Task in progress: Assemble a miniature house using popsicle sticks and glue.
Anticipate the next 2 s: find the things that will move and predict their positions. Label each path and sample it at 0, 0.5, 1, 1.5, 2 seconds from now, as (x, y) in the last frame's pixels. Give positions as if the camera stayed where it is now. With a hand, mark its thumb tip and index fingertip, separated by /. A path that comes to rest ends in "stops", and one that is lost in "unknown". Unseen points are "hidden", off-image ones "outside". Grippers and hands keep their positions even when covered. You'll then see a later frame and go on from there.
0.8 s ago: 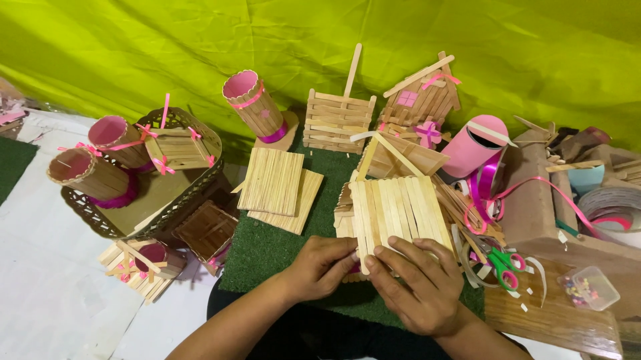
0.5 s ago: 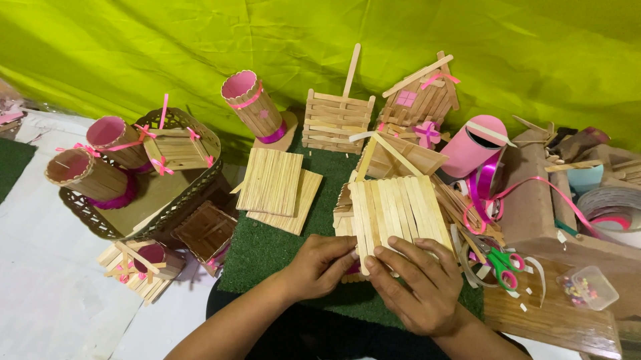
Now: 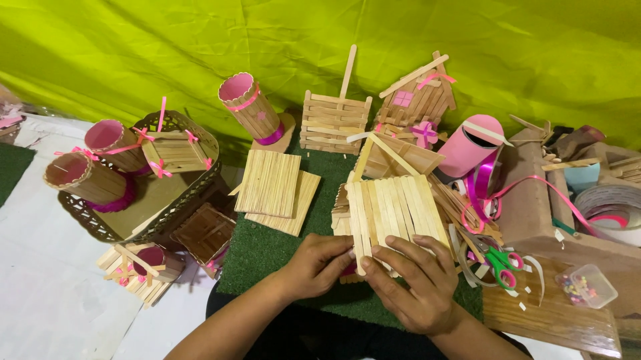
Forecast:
left hand: (356, 253)/(357, 260) (347, 253)/(362, 235) (357, 247)/(369, 247) (356, 246)/(369, 245) (352, 254)/(364, 240)
right hand: (367, 268)/(364, 261) (369, 266)/(369, 259) (375, 262)/(375, 257) (375, 259)/(374, 255) (379, 257)/(376, 257)

